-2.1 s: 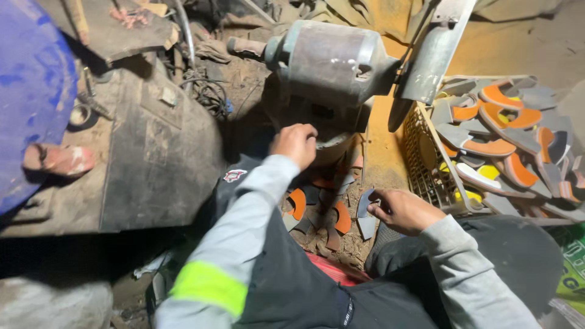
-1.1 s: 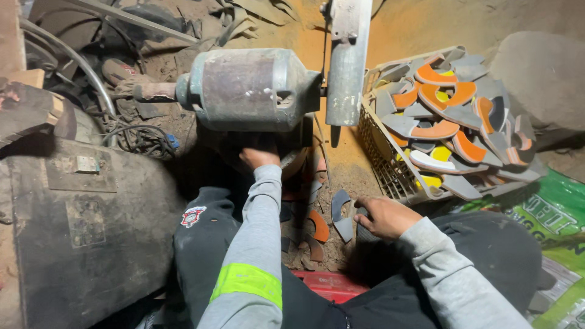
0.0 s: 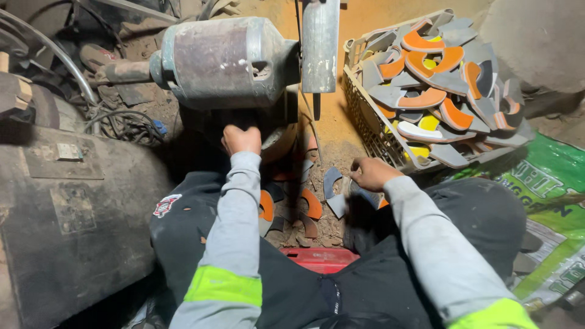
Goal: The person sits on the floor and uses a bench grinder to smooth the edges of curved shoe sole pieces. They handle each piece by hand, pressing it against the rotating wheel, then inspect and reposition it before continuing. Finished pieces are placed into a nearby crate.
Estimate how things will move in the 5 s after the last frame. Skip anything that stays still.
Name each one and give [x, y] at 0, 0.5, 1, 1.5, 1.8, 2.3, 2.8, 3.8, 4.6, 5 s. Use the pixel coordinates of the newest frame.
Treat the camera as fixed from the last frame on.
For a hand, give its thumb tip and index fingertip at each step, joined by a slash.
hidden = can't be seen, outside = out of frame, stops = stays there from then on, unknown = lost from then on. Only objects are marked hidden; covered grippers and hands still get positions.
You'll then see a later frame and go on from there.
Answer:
navy and grey curved sole piece: [333, 192] [330, 183] [334, 168] [368, 115] [359, 135] [348, 130] [348, 129] [347, 137] stops
left hand: [251, 123]/[244, 127] [316, 218]/[307, 212] [331, 215]/[322, 207] [370, 192]/[363, 174] [387, 169]/[383, 167] [366, 152]/[373, 153] [362, 147]/[369, 148] [365, 152]/[370, 153] [366, 167]/[364, 168] [367, 159]/[370, 162]
right hand: [348, 175]/[351, 169] [321, 196]/[333, 172] [331, 165]/[350, 156] [377, 95]/[375, 104] [365, 109]/[352, 114] [340, 95]/[347, 97] [336, 88]/[346, 88] [337, 89]/[342, 94] [339, 103]/[340, 101] [336, 97]/[340, 100]

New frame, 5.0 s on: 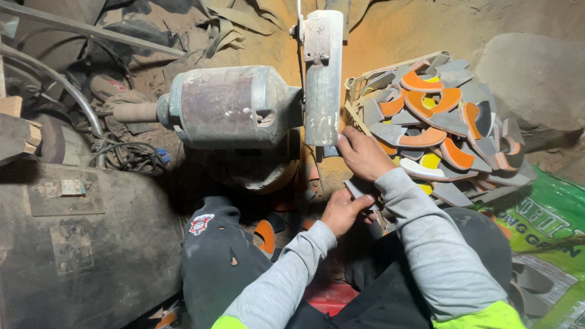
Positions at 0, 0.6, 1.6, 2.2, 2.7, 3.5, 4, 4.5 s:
left hand: [371, 198]/[373, 200] [371, 202]/[372, 205] [366, 195]/[370, 197] [368, 213]/[355, 195] [380, 197]/[372, 178] [383, 188]/[380, 176] [380, 193]/[381, 185] [365, 201]/[367, 188]
right hand: [340, 137]/[343, 139] [338, 140]/[342, 137] [340, 133]/[344, 136] [347, 166]/[352, 153] [343, 179]/[333, 150] [338, 169]/[335, 143] [334, 163]/[337, 138] [335, 151]/[332, 139]

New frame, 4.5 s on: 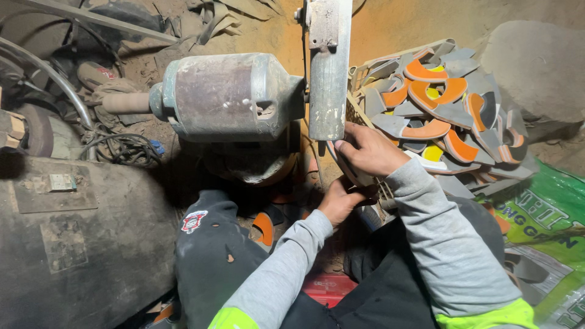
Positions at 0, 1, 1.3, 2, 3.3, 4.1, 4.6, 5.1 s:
navy and grey curved sole piece: [344, 164] [337, 163] [335, 160] [335, 155] [349, 174] [344, 164] [344, 170] [337, 165]
left hand: [367, 193]/[369, 180] [348, 179]/[349, 184] [342, 176]/[344, 185] [338, 165]/[344, 174] [374, 205]/[357, 188] [383, 193]/[379, 180] [363, 196]/[365, 183] [344, 183]/[347, 189]
right hand: [338, 143]/[334, 130] [339, 130]/[341, 123] [343, 126]/[345, 115] [333, 120]/[346, 114] [352, 167]/[338, 143] [344, 157]/[336, 140] [336, 145]/[330, 132] [336, 137]/[338, 127]

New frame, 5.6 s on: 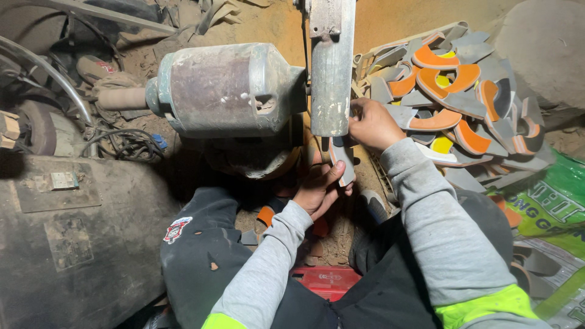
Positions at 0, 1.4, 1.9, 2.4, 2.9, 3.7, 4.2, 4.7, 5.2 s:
navy and grey curved sole piece: [339, 150] [371, 178] [365, 177] [349, 157] [347, 153] [345, 154] [344, 154] [343, 149] [341, 144]
left hand: [340, 164]/[349, 173] [375, 211]/[354, 187] [390, 209]/[395, 197] [389, 174]/[397, 166] [391, 168]/[400, 160] [380, 186]/[382, 167] [358, 184]/[361, 165] [345, 174]/[342, 157] [344, 162]/[341, 154]
right hand: [347, 116]/[349, 106] [383, 167]/[358, 152] [354, 166]/[365, 155] [350, 159]/[354, 134] [359, 158]/[348, 126] [345, 142]/[353, 123] [346, 129]/[354, 112] [343, 109]/[358, 104] [345, 100]/[361, 93]

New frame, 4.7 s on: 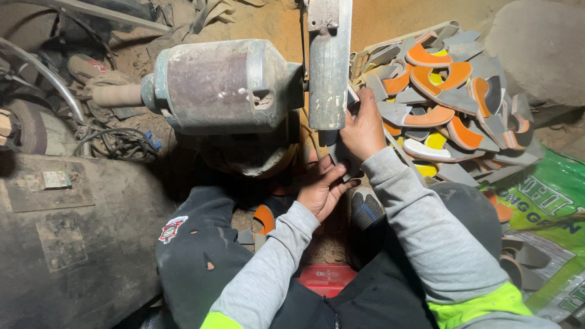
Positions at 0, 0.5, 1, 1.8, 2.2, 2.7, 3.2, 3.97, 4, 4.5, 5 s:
navy and grey curved sole piece: [339, 144] [337, 140] [345, 154] [347, 157] [341, 149] [341, 147] [339, 149] [337, 146] [337, 146] [336, 140] [348, 159]
left hand: [341, 169]/[338, 152] [340, 158]/[337, 149] [374, 185]/[380, 174] [384, 188]/[391, 174] [389, 177]/[397, 166] [388, 177]/[398, 165] [374, 184]/[383, 168] [345, 165]/[346, 162] [344, 164]/[346, 162] [341, 152]/[342, 150] [379, 183]/[387, 184]
right hand: [338, 105]/[354, 100] [340, 96]/[356, 89] [338, 133]/[342, 117] [345, 152]/[350, 131] [349, 152]/[345, 127] [356, 143]/[350, 128] [340, 138]/[348, 123] [340, 108]/[352, 106] [340, 106]/[352, 105] [340, 97]/[353, 98] [340, 132]/[345, 125]

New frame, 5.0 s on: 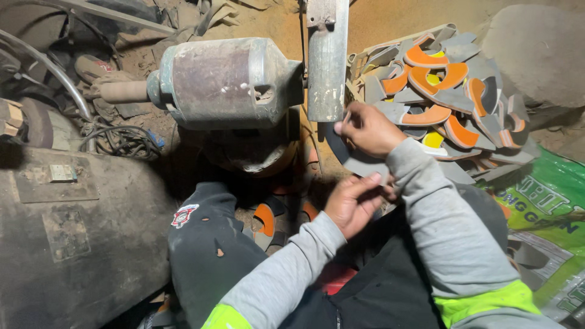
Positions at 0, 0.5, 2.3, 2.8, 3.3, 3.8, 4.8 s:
navy and grey curved sole piece: [347, 155] [353, 156] hidden [369, 163] [354, 148] [354, 147] [350, 139]
left hand: [378, 178]/[386, 179] [358, 193]/[360, 186] [288, 224]/[285, 218] [396, 217]/[385, 197] [401, 162]/[408, 156] [396, 165]/[402, 154] [361, 147]/[365, 154]
right hand: [340, 129]/[345, 122] [368, 149]/[358, 141] unknown

